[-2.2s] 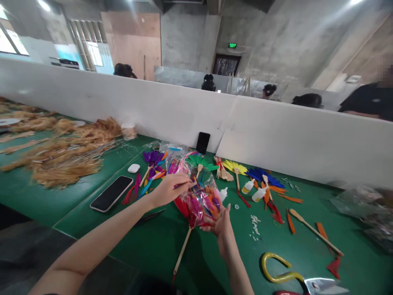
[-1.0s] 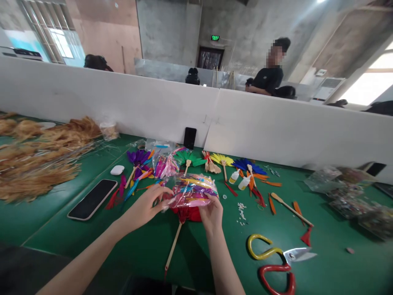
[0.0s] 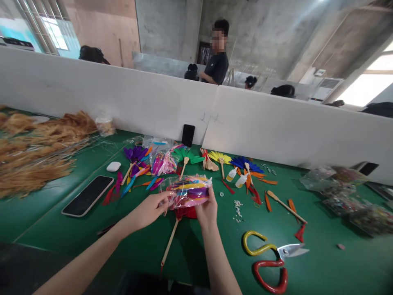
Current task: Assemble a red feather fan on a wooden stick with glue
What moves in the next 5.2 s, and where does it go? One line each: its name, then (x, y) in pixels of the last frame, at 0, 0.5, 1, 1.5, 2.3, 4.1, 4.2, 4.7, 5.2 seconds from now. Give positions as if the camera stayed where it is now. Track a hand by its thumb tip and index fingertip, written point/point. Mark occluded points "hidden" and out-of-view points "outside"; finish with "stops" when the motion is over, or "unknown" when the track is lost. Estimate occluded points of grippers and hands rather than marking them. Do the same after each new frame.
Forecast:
clear bag of multicolored feathers: (187, 192) (186, 194) (187, 193) (188, 194) (192, 195) (167, 165) stops
single red feather: hidden hidden hidden hidden hidden (157, 186) (165, 191) (169, 206) (171, 209)
left hand: (171, 203)/(176, 195) (174, 197)/(175, 197) (174, 192)/(172, 188) (176, 201)/(180, 192) (180, 200)/(181, 196) (137, 182)/(139, 191) (148, 184)/(149, 194) (176, 212)/(173, 217) (176, 214)/(176, 205)
right hand: (210, 185)/(204, 178) (204, 186)/(202, 178) (203, 189)/(196, 189) (207, 191)/(202, 191) (210, 193)/(206, 188) unknown

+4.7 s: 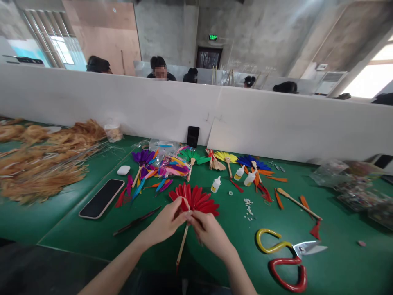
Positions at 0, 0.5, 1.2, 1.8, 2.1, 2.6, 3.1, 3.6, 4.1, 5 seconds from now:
single red feather: (182, 204) (183, 208) (188, 193) (194, 192) (193, 192) (193, 193) (194, 194) (193, 193) hidden hidden
left hand: (189, 209)/(186, 214) (189, 212)/(188, 203) (193, 197)/(183, 204) (199, 190)/(188, 196) (198, 192)/(187, 197) (198, 193)/(188, 199) (196, 188)/(190, 191) (195, 182)/(195, 182) (191, 228)/(195, 205) (189, 233)/(187, 212)
right hand: (190, 215)/(188, 227) (190, 225)/(187, 237) (188, 229)/(190, 235) (186, 235)/(195, 214) (184, 232)/(199, 206) (181, 233)/(196, 204) (181, 232)/(194, 205) (185, 226)/(193, 205) (205, 220)/(209, 204) (217, 225)/(215, 225)

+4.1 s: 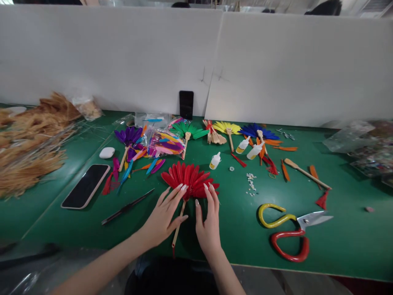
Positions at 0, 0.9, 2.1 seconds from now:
left hand: (185, 214)/(188, 190) (183, 217)/(180, 197) (151, 144)/(142, 137)
right hand: (200, 204)/(205, 187) (214, 210)/(212, 209) (207, 205)/(204, 204)

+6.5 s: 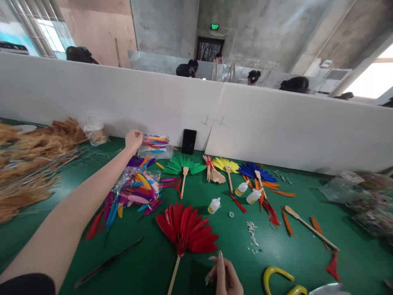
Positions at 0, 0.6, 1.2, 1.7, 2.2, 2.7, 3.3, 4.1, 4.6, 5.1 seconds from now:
small clear bag of mostly pink feathers: (155, 143) (147, 175) (141, 188) stops
green feather fan with wooden handle: (185, 166) (185, 166) (185, 167) (189, 156) (198, 153) (199, 152) (198, 150) (202, 151) (200, 151) (213, 157)
left hand: (142, 136)/(143, 135) (130, 164)/(132, 160) (188, 186)/(185, 180) (182, 184)/(180, 184) (187, 187)/(185, 190) (187, 185)/(184, 189) (187, 185)/(184, 190) (189, 188)/(185, 193) (188, 189)/(184, 194) (194, 196)/(193, 201)
right hand: (218, 258)/(211, 260) (214, 257)/(206, 256) (206, 217)/(202, 211) (205, 194)/(202, 189) (227, 168)/(223, 169) (228, 168)/(224, 175) (230, 167)/(227, 170) (239, 164)/(237, 174) (264, 171)/(245, 168) (206, 197)/(197, 180)

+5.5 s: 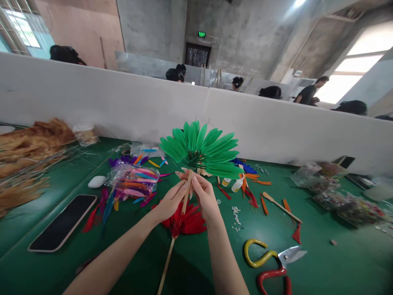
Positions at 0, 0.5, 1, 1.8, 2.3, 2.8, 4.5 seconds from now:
green feather fan with wooden handle: (198, 152) (193, 153) (194, 153) (194, 154) (197, 157) (200, 159) (198, 160)
left hand: (187, 183)/(193, 188) (190, 186)/(194, 189) (190, 186)/(194, 190) (191, 188)/(196, 190) (192, 190)/(193, 198) unknown
right hand: (193, 176)/(184, 170) (192, 175)/(186, 171) (195, 168)/(189, 175) (194, 168)/(186, 174) (193, 167)/(186, 169) (195, 169)/(190, 170) (195, 170)/(190, 172)

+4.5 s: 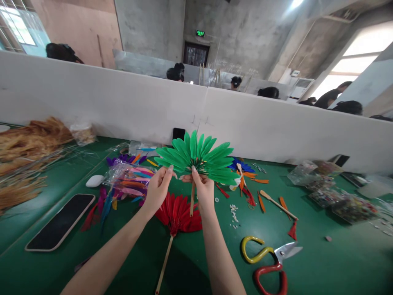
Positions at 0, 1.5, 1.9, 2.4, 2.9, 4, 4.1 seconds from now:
green feather fan with wooden handle: (195, 159) (203, 156) (205, 160) (202, 163) (196, 167) stops
left hand: (174, 172)/(176, 181) (189, 198)/(190, 203) (192, 201)/(191, 206) (160, 154)/(161, 156) (173, 147)/(174, 149) (176, 141)/(177, 147) (168, 138)/(172, 144)
right hand: (193, 168)/(188, 171) (194, 177)/(190, 172) (198, 175)/(195, 175) (199, 180)/(195, 180) (197, 184)/(193, 186) (199, 184)/(199, 188) (199, 182)/(200, 188)

